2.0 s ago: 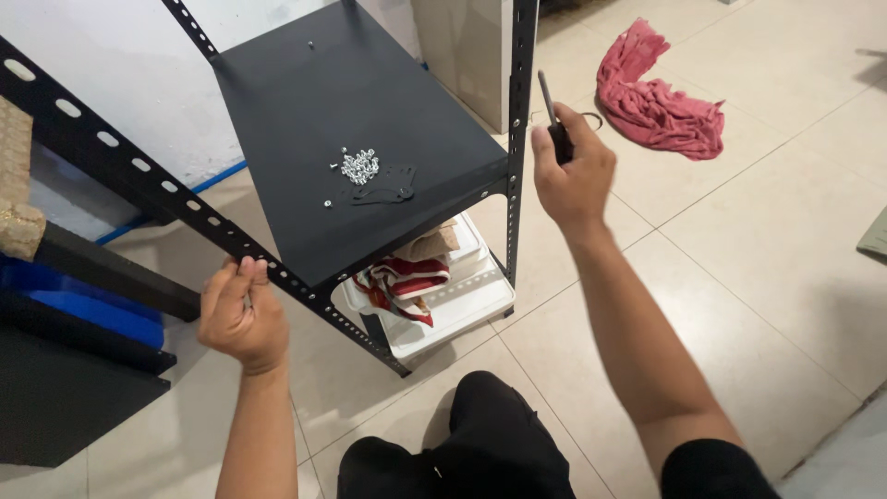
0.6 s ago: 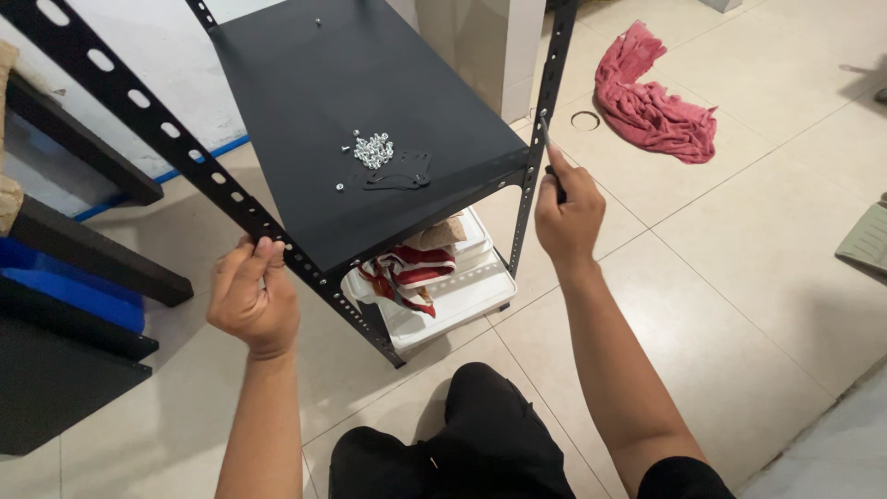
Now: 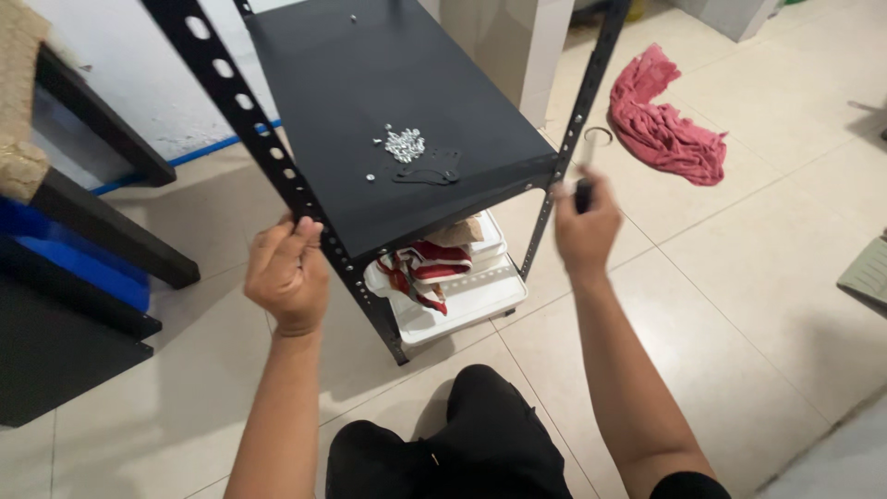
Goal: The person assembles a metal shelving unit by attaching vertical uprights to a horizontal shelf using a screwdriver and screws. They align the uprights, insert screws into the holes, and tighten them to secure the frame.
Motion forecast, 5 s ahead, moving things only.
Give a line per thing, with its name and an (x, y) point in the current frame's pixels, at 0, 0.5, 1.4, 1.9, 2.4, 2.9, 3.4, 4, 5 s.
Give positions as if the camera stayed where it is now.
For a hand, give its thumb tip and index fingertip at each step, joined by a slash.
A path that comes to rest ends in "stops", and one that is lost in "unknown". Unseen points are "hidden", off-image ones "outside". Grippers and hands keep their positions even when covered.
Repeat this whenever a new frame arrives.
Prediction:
black-handled screwdriver: (585, 180) (376, 128) (441, 154) (582, 163) (590, 155) (605, 130) (562, 136) (311, 98) (318, 85)
left hand: (314, 218)/(310, 221) (320, 221)/(318, 222) (327, 222)/(322, 223) (320, 225)/(316, 224) (319, 225)/(315, 224) (322, 225)/(316, 225) (322, 225)/(318, 224) (317, 215)/(315, 209) (309, 202)/(304, 196)
right hand: (558, 188)/(568, 170) (342, 161)/(345, 96) (439, 141)/(427, 110) (578, 183)/(588, 147) (586, 170)/(595, 131) (597, 150)/(607, 107) (555, 148)/(570, 110) (280, 137)/(286, 116) (279, 113)/(288, 100)

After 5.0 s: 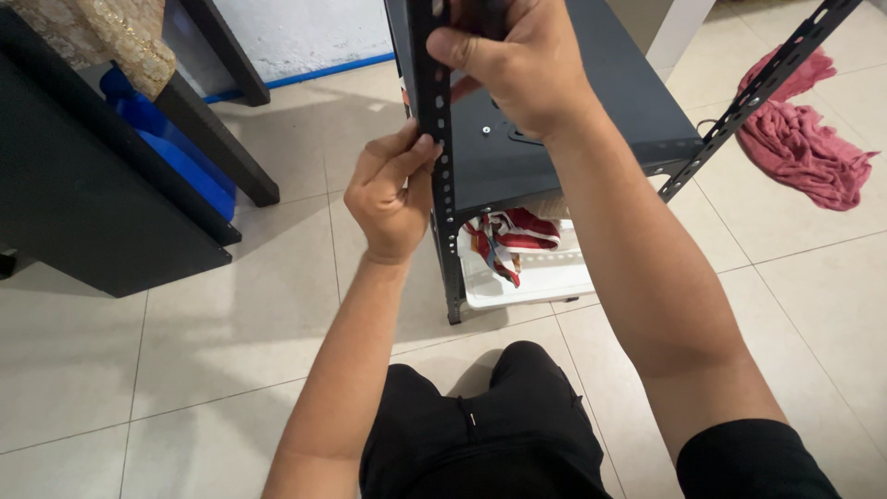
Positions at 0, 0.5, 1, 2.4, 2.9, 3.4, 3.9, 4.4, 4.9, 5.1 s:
black-handled screwdriver: (485, 14) (477, 31) (455, 82) (462, 103) (551, 249) (586, 347) (579, 373) (531, 321) (513, 376) (583, 413)
small silver nut: (486, 130) (486, 130) (486, 130) (486, 130) (486, 130) (486, 130) (455, 139) (424, 147) hidden hidden
left hand: (430, 146)/(429, 138) (436, 161)/(434, 156) (436, 170)/(436, 163) (444, 167)/(424, 120) (442, 165)/(423, 115) (454, 96)/(458, 92) (493, 148)/(491, 130) (422, 149)/(434, 142) (369, 264)/(376, 270) (349, 352)/(355, 352)
right hand: (435, 40)/(447, 27) (434, 67)/(442, 54) (432, 118)/(439, 94) (440, 120)/(438, 88) (519, 254)/(520, 245) (561, 350)/(561, 341) (557, 379)/(556, 373) (515, 331)/(516, 314) (497, 366)/(498, 374) (558, 396)/(563, 416)

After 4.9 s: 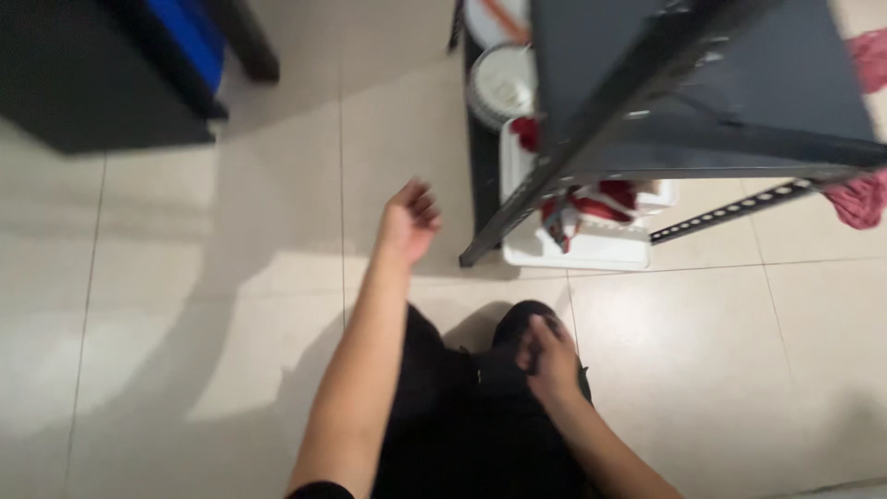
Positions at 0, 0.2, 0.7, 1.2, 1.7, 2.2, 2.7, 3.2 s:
black-handled screwdriver: (552, 330) (604, 371) (583, 315) (642, 331) (695, 293) (732, 256) (651, 207) (613, 203)
left hand: (415, 183)/(422, 190) (368, 270)/(374, 270) (541, 124)/(581, 103) (528, 143)/(556, 161) (556, 129)/(561, 123) (577, 96)/(572, 96) (609, 49)/(603, 74) (598, 64)/(602, 79)
right hand: (536, 317)/(535, 324) (581, 351)/(582, 370) (571, 299)/(555, 320) (622, 299)/(609, 328) (703, 253)/(668, 275) (739, 225)/(702, 242) (620, 193)/(621, 194) (608, 217)/(616, 188)

